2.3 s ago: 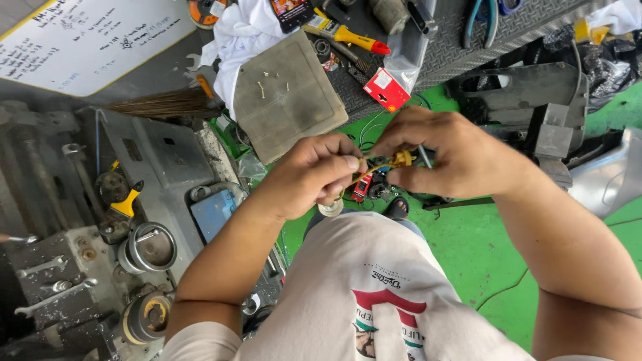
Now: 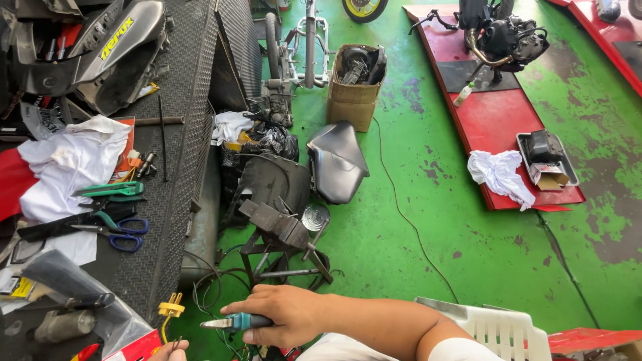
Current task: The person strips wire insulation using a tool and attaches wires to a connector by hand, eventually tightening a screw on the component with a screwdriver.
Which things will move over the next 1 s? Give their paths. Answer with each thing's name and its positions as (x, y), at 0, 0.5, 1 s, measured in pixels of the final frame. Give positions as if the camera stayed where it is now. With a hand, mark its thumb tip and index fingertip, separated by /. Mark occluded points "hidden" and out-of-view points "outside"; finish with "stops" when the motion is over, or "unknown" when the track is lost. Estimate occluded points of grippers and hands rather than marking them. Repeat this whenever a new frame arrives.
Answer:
teal-handled pliers: (239, 322) (254, 310) (227, 356)
right hand: (249, 338)/(225, 311) (260, 328)/(236, 298) outside/(210, 339)

